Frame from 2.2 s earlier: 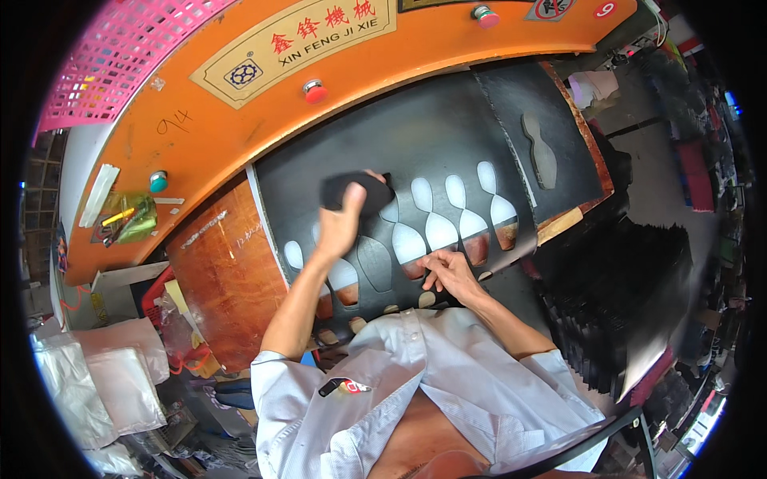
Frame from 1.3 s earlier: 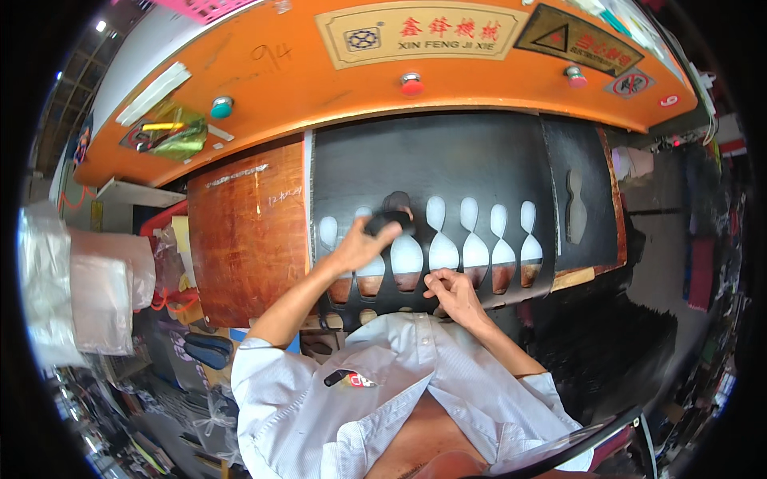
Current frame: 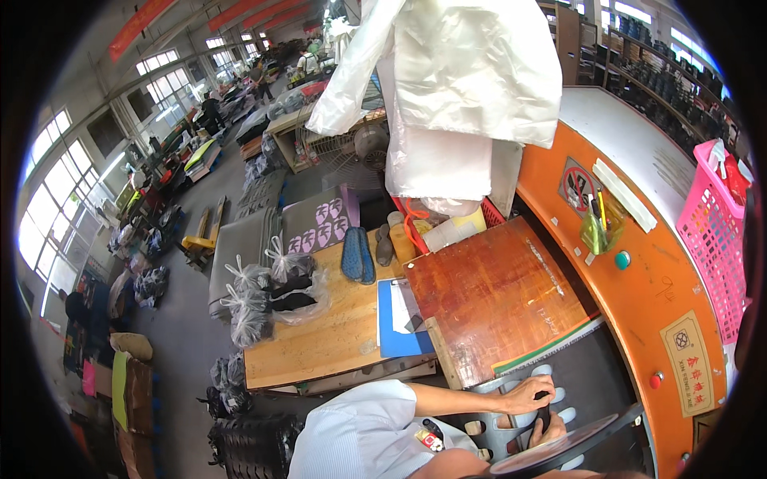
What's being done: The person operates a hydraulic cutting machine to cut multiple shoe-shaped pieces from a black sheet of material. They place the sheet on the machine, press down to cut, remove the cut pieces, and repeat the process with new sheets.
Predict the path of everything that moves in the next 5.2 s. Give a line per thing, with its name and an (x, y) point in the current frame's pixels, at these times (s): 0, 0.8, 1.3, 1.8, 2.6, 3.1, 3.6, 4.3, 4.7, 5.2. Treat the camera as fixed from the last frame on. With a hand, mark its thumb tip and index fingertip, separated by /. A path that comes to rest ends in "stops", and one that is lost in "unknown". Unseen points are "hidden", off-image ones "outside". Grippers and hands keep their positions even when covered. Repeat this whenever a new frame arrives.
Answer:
grey sole-shaped cutting die: outside outside outside outside outside outside (580, 366) (589, 348) (596, 340) hidden
black sheet with sole-shaped cutouts: (575, 413) (575, 413) (575, 413) (558, 434) (549, 436) (556, 435) (565, 433) (582, 422) (591, 413) (617, 404)
stack of black cut sole pieces: (543, 411) (547, 378) (496, 348) (517, 344) (517, 344) (517, 344) (517, 344) (524, 334) (543, 320) (582, 314)
sliding wooden tray with cutting board: (545, 359) (545, 359) (545, 359) (545, 359) (545, 359) (545, 359) (545, 359) (573, 408) (587, 405) (613, 398)
left hand: (548, 399)/(551, 396) (521, 385)/(523, 375) (472, 347)/(470, 340) (508, 369)/(502, 369) (518, 356)/(503, 352) (520, 360)/(508, 356) (526, 367)/(515, 362) (526, 363)/(525, 356) (525, 363)/(523, 361) (555, 342)/(545, 346)
right hand: (537, 424)/(553, 412) (556, 370)/(554, 370) (534, 394)/(541, 388) outside outside outside (550, 374)/(575, 377) (561, 354)/(585, 357) (650, 454)/(647, 454) (622, 457)/(620, 459)

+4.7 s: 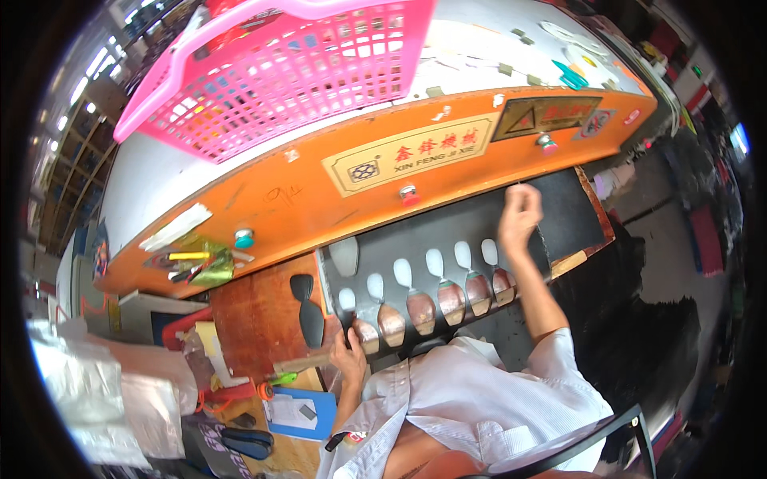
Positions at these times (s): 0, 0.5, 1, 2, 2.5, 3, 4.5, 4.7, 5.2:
grey sole-shaped cutting die: (344, 249) hidden hidden (358, 311) (382, 293) (375, 258) (368, 231) (374, 249) (394, 292)
black sheet with sole-shaped cutouts: (429, 257) (428, 232) (427, 243) (436, 310) (436, 310) (433, 278) (428, 252) (434, 278) (438, 305)
stack of black cut sole pieces: (308, 309) (301, 284) (301, 289) (324, 368) (324, 368) (315, 331) (303, 293) (310, 323) (326, 370)
sliding wooden tray with cutting board: (419, 257) (417, 238) (413, 245) (412, 308) (412, 308) (413, 282) (415, 256) (417, 280) (420, 304)
left hand: (351, 331)/(350, 330) (335, 295)/(338, 303) (336, 293)/(337, 299) (361, 334)/(348, 312) (363, 335)/(347, 316) (362, 353)/(351, 349) (340, 304)/(335, 302) (347, 319)/(335, 308) (386, 315)/(371, 292)
right hand: (513, 189)/(510, 192) (498, 227)/(500, 229) (449, 268)/(457, 265) (364, 338)/(375, 308) (387, 324)/(399, 293) (378, 278)/(391, 249) (467, 273)/(471, 270) (452, 287)/(460, 272) (400, 315)/(407, 291)

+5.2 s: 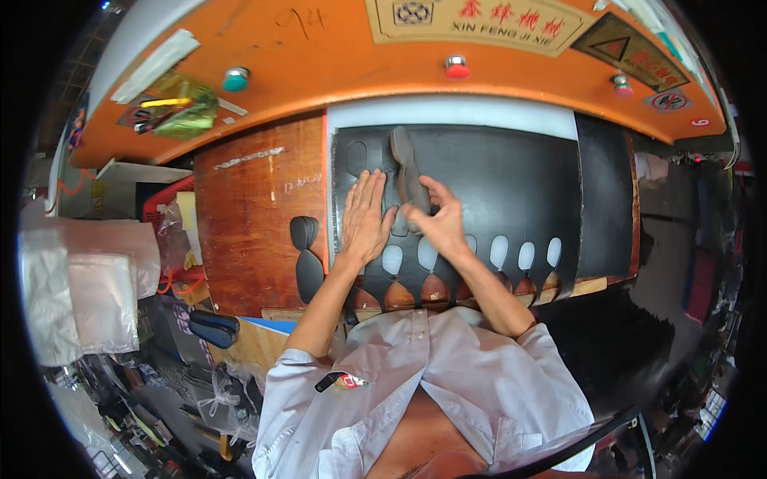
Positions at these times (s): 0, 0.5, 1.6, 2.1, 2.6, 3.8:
grey sole-shaped cutting die: (409, 180) (432, 180) hidden hidden (435, 141) (473, 134)
black sheet with sole-shaped cutouts: (461, 210) (461, 210) (469, 129) (459, 131) (467, 186) (465, 175)
stack of black cut sole pieces: (307, 257) (307, 257) (302, 147) (300, 158) (305, 221) (305, 211)
sliding wooden tray with cutting board: (434, 201) (434, 201) (467, 129) (454, 134) (453, 185) (458, 169)
left hand: (390, 206)/(379, 175) (372, 227)/(360, 204) (330, 161)/(328, 166) (332, 162)/(332, 166) (383, 183)/(372, 157) (413, 242)/(408, 233)
right hand: (407, 210)/(421, 184) (423, 217)/(444, 183) (592, 152)/(591, 157) (575, 160)/(572, 170) (480, 185)/(507, 162) (494, 153)/(510, 135)

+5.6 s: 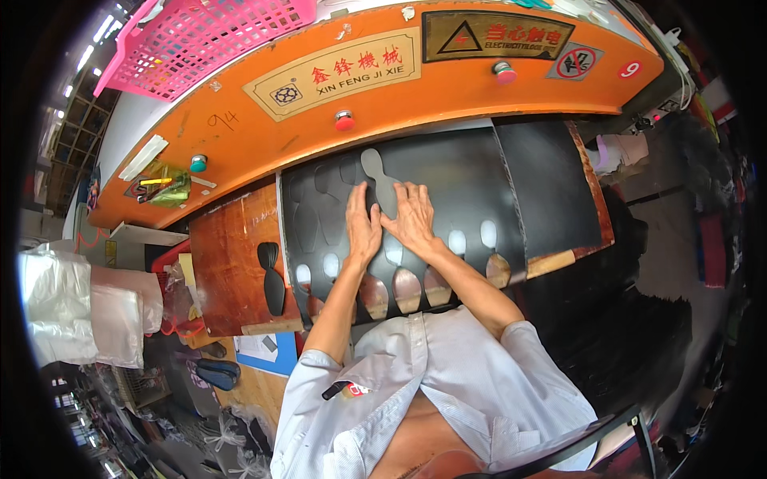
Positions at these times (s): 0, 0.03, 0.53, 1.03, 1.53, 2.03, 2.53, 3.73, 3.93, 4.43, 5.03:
grey sole-shaped cutting die: (382, 182) (382, 185) (422, 195) (418, 171) (417, 162) (416, 154) (416, 146) (453, 179) (448, 167) hidden hidden
black sheet with sole-shaped cutouts: (401, 222) (401, 222) (401, 222) (398, 213) (385, 172) (389, 163) (393, 194) (407, 214) (397, 216) (393, 202) (396, 183)
stack of black cut sole pieces: (272, 277) (272, 277) (272, 277) (271, 265) (260, 204) (259, 205) (263, 237) (276, 266) (272, 261) (268, 247) (273, 251)
sliding wooden tray with cutting board: (401, 216) (401, 216) (401, 216) (398, 209) (398, 173) (398, 162) (396, 194) (407, 207) (403, 210) (412, 198) (418, 176)
left hand: (372, 207)/(360, 185) (375, 209)/(362, 188) (393, 238)/(373, 214) (381, 279)/(374, 271) (365, 195)/(361, 206) (366, 188)/(360, 196) (372, 230)/(365, 226) (395, 250)/(389, 233) (388, 276)/(384, 266) (378, 218)/(380, 219) (368, 197)/(365, 198)
right hand: (384, 217)/(404, 184) (383, 218)/(402, 187) (431, 232)/(444, 201) (424, 188)/(439, 168) (500, 121)/(505, 120) (501, 161)/(504, 168) (510, 203)/(517, 203) (449, 214)/(469, 189) (442, 198)/(463, 174) (502, 129)/(508, 129) (431, 206)/(440, 200)

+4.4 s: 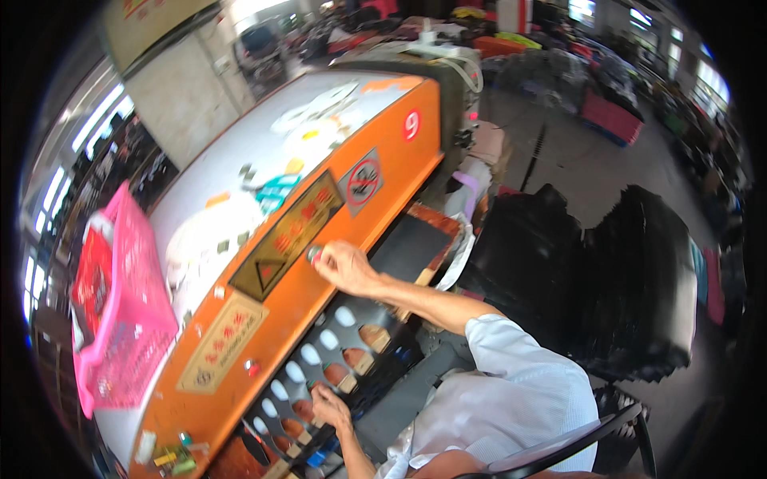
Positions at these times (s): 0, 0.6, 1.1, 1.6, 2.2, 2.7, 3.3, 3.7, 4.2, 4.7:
grey sole-shaped cutting die: hidden hidden (320, 314) (332, 328) (347, 316) (341, 299) (342, 299) (342, 299) (343, 300) (379, 326)
black sheet with sole-shaped cutouts: (318, 365) (306, 352) (320, 368) (324, 370) (324, 370) (322, 369) (303, 353) (299, 359) (323, 372) (352, 387)
stack of black cut sole pieces: (255, 445) (259, 446) (262, 447) (279, 467) (279, 467) (264, 452) (233, 419) (238, 432) (258, 452) (286, 450)
sliding wooden tray with cutting board: (330, 353) (319, 335) (327, 360) (327, 362) (327, 362) (327, 362) (313, 346) (305, 351) (328, 365) (352, 375)
left hand: (315, 383)/(320, 383) (296, 374)/(298, 376) (327, 388)/(328, 389) (342, 350)/(320, 341) (351, 373)/(331, 365) (346, 406)/(342, 404) (303, 368)/(308, 374) (304, 365)/(307, 368) (349, 393)/(344, 390) (392, 349)/(363, 337)
right hand: (319, 265)/(324, 261) (342, 348)/(346, 339) (371, 351)/(377, 347) (347, 350)/(345, 326) (373, 337)/(366, 315) (339, 275)/(343, 273) (360, 287)/(366, 280) (361, 290)/(369, 291) (411, 322)/(419, 322) (399, 342)/(395, 320)

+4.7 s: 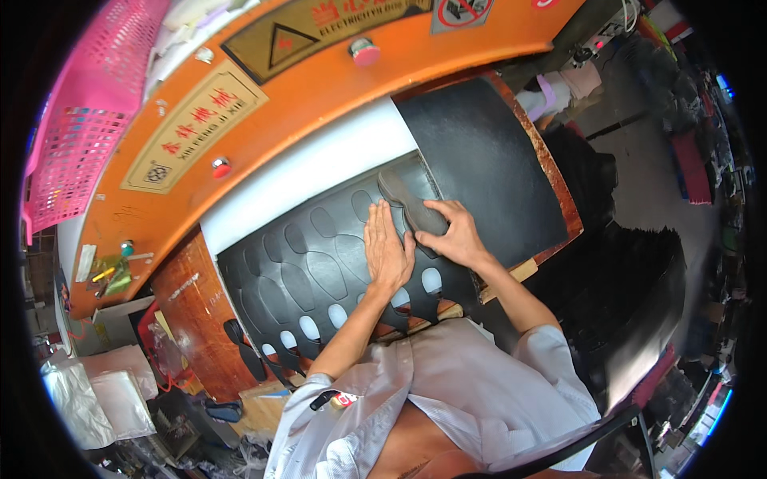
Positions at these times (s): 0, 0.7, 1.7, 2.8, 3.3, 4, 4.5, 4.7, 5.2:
grey sole-shaped cutting die: (411, 204) (481, 188) stops
black sheet with sole-shaped cutouts: (342, 257) (341, 268) (361, 271) (352, 268) stops
stack of black cut sole pieces: hidden hidden hidden (406, 280) (284, 209) (374, 265) (385, 278) (381, 275) (377, 267)
left hand: (407, 233)/(383, 204) (311, 342)/(294, 341) (333, 339)/(324, 328) (395, 294)/(414, 256) (292, 212)/(303, 193) (368, 269)/(377, 253) (366, 277)/(384, 258) (355, 268)/(373, 249) (352, 260)/(369, 240)
right hand: (422, 233)/(428, 203) (472, 256)/(482, 241) (461, 263)/(461, 263) (423, 280)/(419, 282) (429, 286)/(434, 286) (407, 279)/(404, 290) (407, 282)/(405, 281) (404, 279)/(402, 285) (401, 271)/(398, 277)

